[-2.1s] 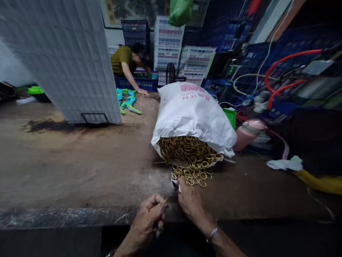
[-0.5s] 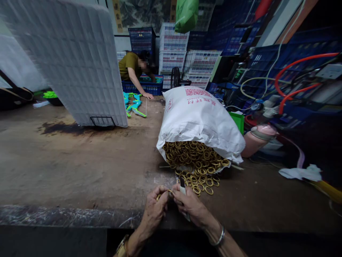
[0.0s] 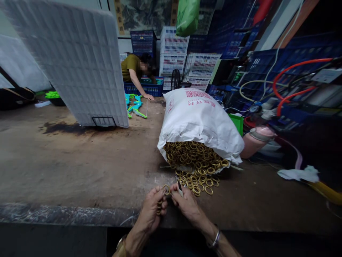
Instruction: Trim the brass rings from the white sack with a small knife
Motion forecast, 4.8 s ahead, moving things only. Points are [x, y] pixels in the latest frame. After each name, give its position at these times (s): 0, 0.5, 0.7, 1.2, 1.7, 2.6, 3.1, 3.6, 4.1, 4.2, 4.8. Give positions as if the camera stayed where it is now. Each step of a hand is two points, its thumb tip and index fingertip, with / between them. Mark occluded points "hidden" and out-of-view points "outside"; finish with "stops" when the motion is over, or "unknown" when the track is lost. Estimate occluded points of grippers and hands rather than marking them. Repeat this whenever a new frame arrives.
small knife with white handle: [180, 189] [180, 194] [179, 196] [179, 193] [174, 198] [174, 200] [174, 202] [183, 182] [185, 182] [186, 183] [183, 186]
bunch of brass rings: [159, 207] hidden hidden hidden [159, 203] [160, 206] [160, 209] [159, 216] [160, 211] [159, 209] hidden
brass ring: [167, 191] [168, 192] [168, 194] [168, 197] [168, 193] [169, 195] [169, 198] [165, 202] hidden hidden hidden
brass ring: hidden hidden hidden hidden hidden hidden hidden hidden [180, 182] [179, 183] [174, 195]
left hand: [166, 188]/[164, 192] [168, 193]/[167, 194] [169, 194]/[167, 199] [169, 197]/[169, 205] [169, 194]/[166, 202] [170, 200]/[166, 208] [170, 202]/[166, 210] [164, 194]/[167, 205] [163, 193]/[164, 197] [165, 191]/[165, 197] [173, 198]/[177, 193]
right hand: [171, 190]/[171, 194] [172, 191]/[171, 195] [172, 193]/[171, 198] [170, 189]/[171, 197] [179, 204]/[169, 198] [182, 210]/[170, 200] [181, 210]/[170, 204] [188, 185]/[184, 181] [189, 184]/[183, 182] [186, 183]/[181, 183] [174, 190]/[174, 191]

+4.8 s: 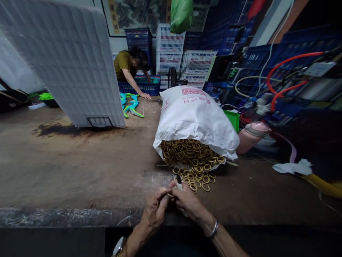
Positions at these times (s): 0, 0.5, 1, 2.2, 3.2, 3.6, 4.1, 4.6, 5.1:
small knife with white handle: [179, 183] [176, 190] [172, 198] [177, 181] [189, 186] [186, 191] [183, 196] [181, 195] [179, 199]
brass ring: hidden hidden hidden hidden [177, 187] [174, 196] [173, 202] [172, 202] [172, 199]
left hand: [169, 196]/[173, 191] [168, 197]/[168, 204] [166, 194]/[164, 202] [161, 196]/[162, 197] unknown
right hand: [169, 188]/[170, 189] [167, 189]/[170, 197] [172, 200]/[168, 202] [184, 184]/[180, 183] [178, 186]/[182, 188] [175, 193]/[179, 198] [175, 202]/[176, 206] [173, 197]/[175, 203] [180, 202]/[175, 202]

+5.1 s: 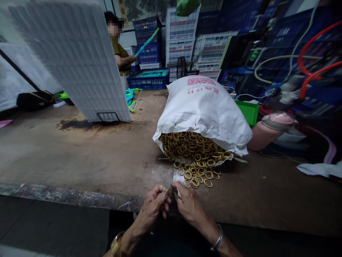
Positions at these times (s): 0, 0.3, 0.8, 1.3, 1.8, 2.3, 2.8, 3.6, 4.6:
small knife with white handle: [177, 191] [173, 196] [173, 196] [186, 176] [186, 175] [181, 179] [181, 179] [173, 191] [187, 186]
brass ring: [169, 191] [168, 190] [167, 190] [163, 198] hidden hidden hidden hidden hidden
brass ring: hidden hidden hidden [186, 183] [186, 185] [171, 188] [169, 187] [167, 188] hidden
left hand: [168, 191]/[167, 195] [168, 191]/[167, 195] [167, 193]/[166, 198] [166, 194]/[167, 199] [162, 188]/[163, 197] unknown
right hand: [177, 195]/[172, 194] [180, 202]/[171, 196] [179, 202]/[171, 195] [189, 181]/[186, 174] [193, 180]/[187, 175] [173, 182]/[171, 181] [169, 183]/[172, 188] [177, 196]/[169, 192] [190, 190]/[186, 178]

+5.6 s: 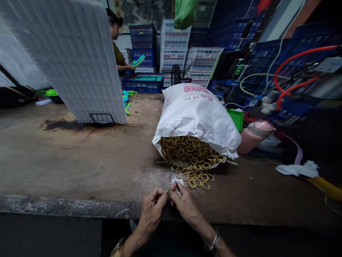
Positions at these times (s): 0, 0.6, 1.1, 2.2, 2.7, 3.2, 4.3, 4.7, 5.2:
small knife with white handle: [178, 190] [180, 190] [171, 197] [175, 179] hidden hidden [168, 193] stops
right hand: [169, 190]/[171, 193] [173, 188]/[172, 195] [177, 205]/[168, 198] [181, 181]/[177, 178] unknown

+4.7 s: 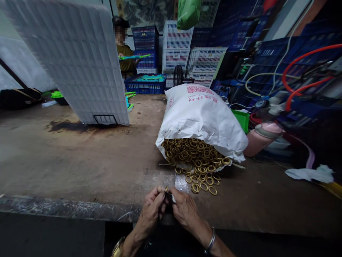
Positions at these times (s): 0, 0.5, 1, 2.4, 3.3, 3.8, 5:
small knife with white handle: [171, 197] [170, 197] [169, 197] [178, 184] [179, 183] [172, 195] [185, 183]
left hand: [164, 190]/[165, 198] [166, 190]/[165, 196] [164, 191]/[164, 200] [164, 189]/[164, 189] [166, 189]/[166, 197] [167, 192]/[164, 200] [158, 189]/[157, 187]
right hand: [178, 204]/[169, 199] [178, 204]/[169, 199] [176, 201]/[169, 196] [169, 189]/[171, 195] [171, 185]/[171, 193] [178, 202]/[169, 195] [186, 185]/[180, 180]

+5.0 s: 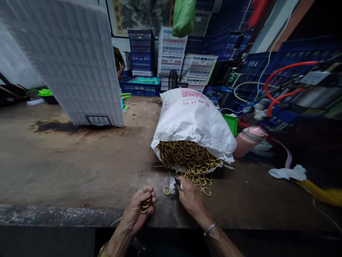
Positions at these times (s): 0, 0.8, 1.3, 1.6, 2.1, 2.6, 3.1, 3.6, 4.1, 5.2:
small knife with white handle: [180, 184] [162, 191] [174, 193] [178, 192] [174, 194] [170, 200] [164, 202] [171, 197] [184, 188] [176, 189]
bunch of brass rings: [145, 205] hidden hidden hidden hidden [153, 214] [153, 216] [153, 218] [152, 213] [155, 202]
brass ring: [166, 191] [165, 199] [164, 204] [166, 203] [162, 203] [160, 198] [158, 200] [160, 201] hidden hidden
brass ring: hidden hidden [181, 190] [181, 190] [181, 190] [181, 190] [181, 190] [181, 190] [180, 193] [165, 193]
left hand: [153, 192]/[152, 189] [157, 193]/[156, 192] [166, 205]/[167, 201] [165, 204]/[168, 207] [164, 202]/[163, 211] [159, 197]/[158, 203] [159, 199]/[157, 207] [157, 202]/[158, 212] [155, 195]/[157, 199] [167, 196]/[169, 201]
right hand: [180, 187]/[175, 182] [170, 197]/[166, 183] [167, 204]/[167, 200] [168, 196]/[166, 202] [165, 196]/[167, 203] [165, 199]/[163, 204] [172, 210]/[161, 202] [175, 201]/[169, 197] [184, 190]/[181, 187] [166, 189]/[168, 193]

